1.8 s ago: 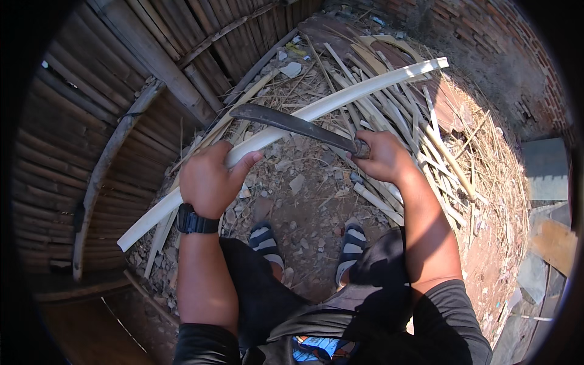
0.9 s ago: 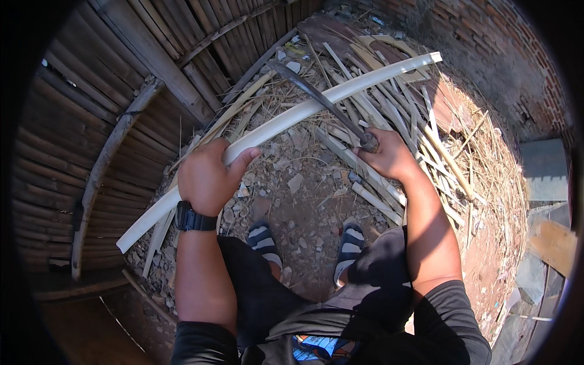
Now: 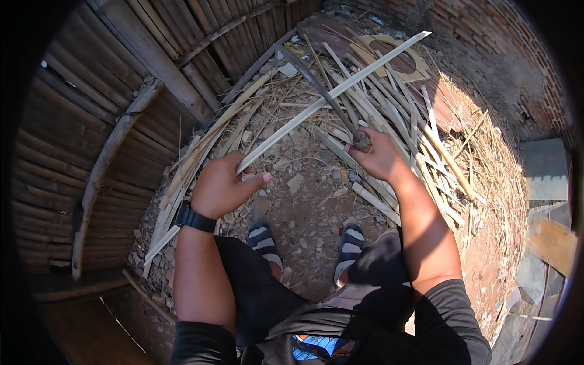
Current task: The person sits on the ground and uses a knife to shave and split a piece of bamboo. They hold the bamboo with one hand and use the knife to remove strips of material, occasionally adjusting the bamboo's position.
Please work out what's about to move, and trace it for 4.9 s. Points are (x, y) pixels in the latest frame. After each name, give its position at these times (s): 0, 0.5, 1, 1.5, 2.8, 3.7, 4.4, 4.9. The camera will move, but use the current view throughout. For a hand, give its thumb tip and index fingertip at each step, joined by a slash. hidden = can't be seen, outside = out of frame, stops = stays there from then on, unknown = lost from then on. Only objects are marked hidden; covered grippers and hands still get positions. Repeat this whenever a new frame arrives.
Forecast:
machete with dark blade: (325, 95) (323, 100) (359, 85) (372, 83) (292, 122) (371, 85) (333, 97) (358, 83)
pale white bamboo strip: (290, 126) (289, 132) (288, 142) (285, 134) (272, 126) (274, 138) (281, 132) (280, 124)
left hand: (267, 180)/(241, 176) (268, 180)/(242, 175) (267, 179)/(243, 171) (262, 172)/(238, 163) (257, 168)/(233, 162) (258, 167)/(233, 162) (258, 161)/(233, 160) (255, 156)/(230, 157)
right hand: (349, 151)/(353, 136) (350, 154)/(354, 142) (364, 142)/(369, 135) (368, 138)/(373, 133) (336, 163)/(337, 146) (365, 134)/(372, 130) (354, 145)/(361, 133) (361, 138)/(367, 131)

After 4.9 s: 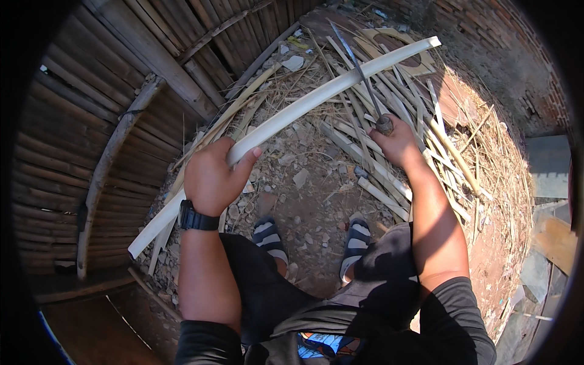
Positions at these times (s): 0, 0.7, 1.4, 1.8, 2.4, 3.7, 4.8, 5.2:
machete with dark blade: (361, 76) (303, 112) (374, 74) (325, 99) (371, 79) (310, 117) (319, 104) (273, 139)
pale white bamboo strip: (283, 119) (282, 121) (278, 118) (277, 124) (277, 125) (282, 131) (281, 120) (275, 118)
right hand: (366, 133)/(371, 125) (354, 149)/(357, 131) (381, 134)/(389, 124) (364, 145)/(368, 131) (371, 131)/(379, 125) (355, 153)/(360, 139) (354, 156)/(359, 144) (332, 161)/(336, 148)

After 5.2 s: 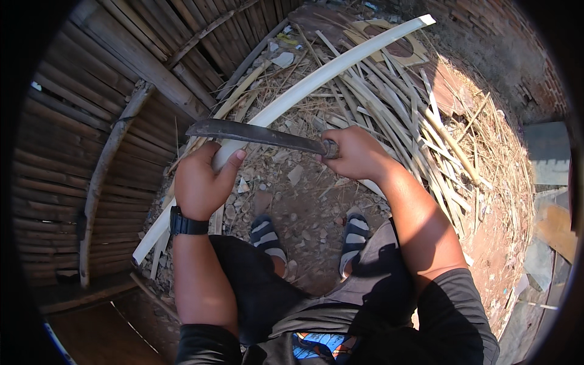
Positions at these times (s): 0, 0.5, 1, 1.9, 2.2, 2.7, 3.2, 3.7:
machete with dark blade: (265, 136) (286, 120) (310, 123) (463, 98) (429, 103) (433, 52) (411, 113) (397, 111)
pale white bamboo strip: (269, 115) (271, 129) (281, 161) (410, 93) stops
tan-green bamboo strip: (204, 174) (204, 174) (204, 174) (204, 174) (204, 174) (204, 174) (210, 167) (188, 170)
left hand: (243, 152)/(222, 154) (250, 157)/(228, 159) (284, 179)/(262, 174) (331, 131)/(309, 101) (194, 201)/(187, 198) (206, 253)/(195, 250) (197, 237)/(191, 234) (168, 239)/(161, 238)
right hand: (325, 155)/(329, 142) (341, 145)/(352, 128) (363, 156)/(364, 137) (455, 135)/(459, 132) (433, 133)/(436, 130) (434, 105)/(437, 101) (423, 159)/(429, 161) (406, 163)/(412, 162)

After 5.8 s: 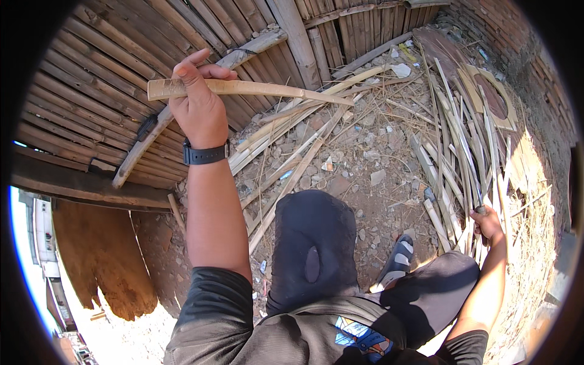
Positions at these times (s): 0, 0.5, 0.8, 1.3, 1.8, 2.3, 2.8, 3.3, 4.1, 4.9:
machete with dark blade: (474, 173) (484, 160) (440, 123) (367, 152) (350, 132) (354, 126) (349, 123) (355, 127) (352, 129) (408, 111)
tan-green bamboo strip: (265, 89) (308, 102) (329, 109) (320, 116) (324, 115) (325, 111) (323, 107) (325, 111) stops
left hand: (179, 64)/(207, 53) (138, 15)/(222, 18) (264, 7)/(291, 42) (250, 21)/(258, 52) (240, 24)/(256, 52) (286, 5)/(283, 44) outside/(295, 37) (299, 1)/(292, 37) (278, 5)/(275, 45) (264, 45)/(300, 51)
right hand: (471, 212)/(474, 215) (471, 200)/(476, 205) (440, 180)/(444, 180) (367, 199)/(374, 190) (367, 197)/(371, 181) (364, 192)/(370, 177) (362, 192)/(369, 176) (366, 192)/(372, 176) (368, 196)/(373, 179) (385, 157)/(394, 151)

